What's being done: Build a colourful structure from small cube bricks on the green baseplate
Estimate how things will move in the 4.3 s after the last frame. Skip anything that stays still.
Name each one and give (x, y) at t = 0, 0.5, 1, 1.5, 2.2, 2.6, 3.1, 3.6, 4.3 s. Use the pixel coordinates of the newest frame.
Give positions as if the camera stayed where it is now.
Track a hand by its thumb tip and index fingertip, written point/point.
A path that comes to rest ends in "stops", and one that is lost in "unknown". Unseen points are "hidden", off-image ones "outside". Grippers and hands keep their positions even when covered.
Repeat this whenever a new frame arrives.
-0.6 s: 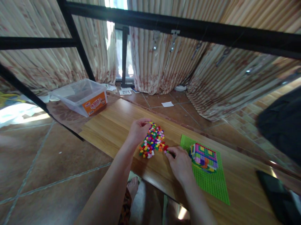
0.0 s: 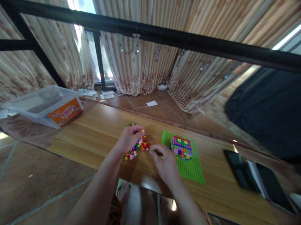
small yellow brick: (143, 131) (169, 145) (168, 146) (163, 148) (157, 150) stops
small light green brick: (152, 149) (187, 154) (183, 152) (186, 150) hidden hidden hidden hidden hidden
left hand: (146, 133)/(147, 131) (164, 145)/(167, 146) (162, 145)/(164, 147) (157, 145)/(158, 147) (155, 141)/(156, 143) (147, 134)/(149, 135) (123, 132)/(127, 133) (127, 129)/(131, 126) (133, 129)/(139, 125)
right hand: (153, 150)/(149, 150) (189, 155)/(188, 153) (186, 153)/(183, 151) (188, 153)/(187, 150) (184, 149)/(187, 144) (188, 147)/(191, 143) (162, 150)/(160, 148) (150, 150)/(149, 148) (152, 151)/(148, 149)

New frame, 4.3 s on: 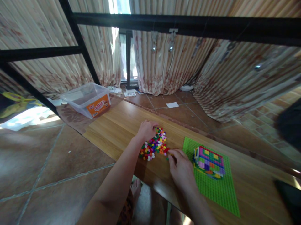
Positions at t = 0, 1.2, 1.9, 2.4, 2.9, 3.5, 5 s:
small lime green brick: hidden (179, 148) (170, 143) (175, 148) (174, 147) (187, 151) (212, 168)
left hand: (153, 129)/(160, 126) (178, 150)/(182, 146) (173, 147)/(172, 144) (176, 152)/(175, 149) (179, 151)/(176, 146) (191, 156)/(189, 153) (211, 165)/(201, 155)
right hand: (172, 156)/(167, 152) (181, 149)/(178, 148) (169, 155)/(165, 153) (177, 150)/(176, 147) (177, 152)/(174, 151) (189, 155)/(185, 150) (217, 170)/(214, 169)

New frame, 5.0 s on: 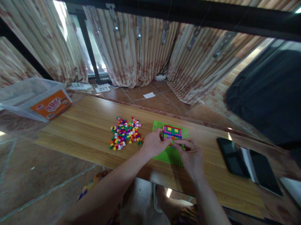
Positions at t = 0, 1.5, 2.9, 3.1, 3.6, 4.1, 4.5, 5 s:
small yellow brick: (142, 139) hidden (159, 135) (179, 137) (178, 141) stops
left hand: (171, 140)/(166, 134) (117, 112)/(118, 111) (128, 117)/(128, 116) (143, 125)/(145, 124) (161, 137)/(162, 133) stops
right hand: (175, 143)/(174, 142) (141, 143)/(140, 139) (155, 137)/(157, 134) (177, 139)/(179, 137) (179, 144)/(176, 142) (177, 143)/(176, 141) stops

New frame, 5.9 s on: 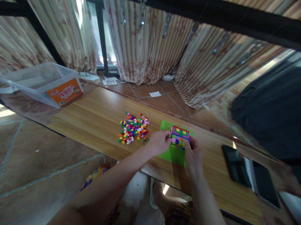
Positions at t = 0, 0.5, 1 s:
left hand: (171, 139)/(172, 137) (164, 132)/(166, 131) (131, 118)/(135, 118)
right hand: (185, 140)/(186, 136) (192, 139)/(195, 136) (195, 138)/(194, 137)

